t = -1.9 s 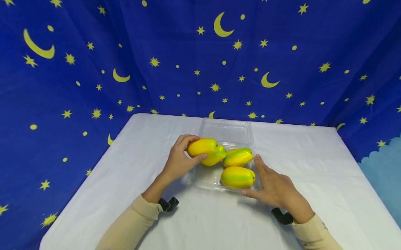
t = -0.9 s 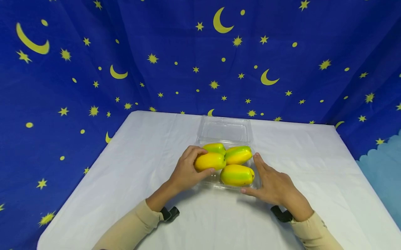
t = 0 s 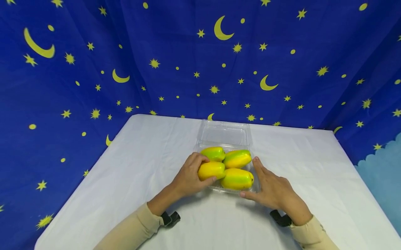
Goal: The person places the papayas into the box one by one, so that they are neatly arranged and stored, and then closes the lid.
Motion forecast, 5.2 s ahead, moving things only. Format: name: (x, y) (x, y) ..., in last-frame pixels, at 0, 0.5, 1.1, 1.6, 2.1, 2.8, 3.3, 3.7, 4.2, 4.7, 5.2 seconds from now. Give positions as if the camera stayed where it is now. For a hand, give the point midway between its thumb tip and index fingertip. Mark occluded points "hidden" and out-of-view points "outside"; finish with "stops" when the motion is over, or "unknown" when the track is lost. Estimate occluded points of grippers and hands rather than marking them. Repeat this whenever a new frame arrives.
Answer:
left hand: (211, 171) (210, 174) (210, 174) (205, 162) (196, 142) (196, 122) (196, 127) (197, 132) (199, 136) (199, 136) (200, 132)
right hand: (247, 175) (246, 175) (247, 175) (251, 171) (264, 150) (264, 136) (254, 140) (251, 144) (250, 145) (250, 145) (252, 140)

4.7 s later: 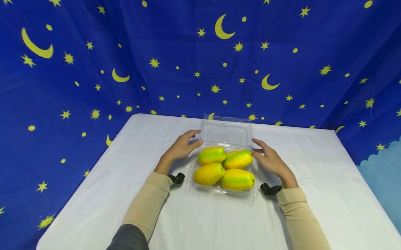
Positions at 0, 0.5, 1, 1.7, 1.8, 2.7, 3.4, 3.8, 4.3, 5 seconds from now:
hinged lid of clear plastic box: (226, 131) (227, 127) (228, 121) (228, 123) (228, 123) (224, 131) (224, 146) (223, 154) (223, 160) (224, 162)
left hand: (200, 136) (200, 133) (199, 125) (196, 115) (195, 114) (193, 125) (190, 150) (188, 159) (188, 167) (189, 171)
right hand: (251, 145) (253, 140) (257, 133) (261, 127) (263, 126) (262, 138) (262, 158) (260, 169) (258, 178) (254, 182)

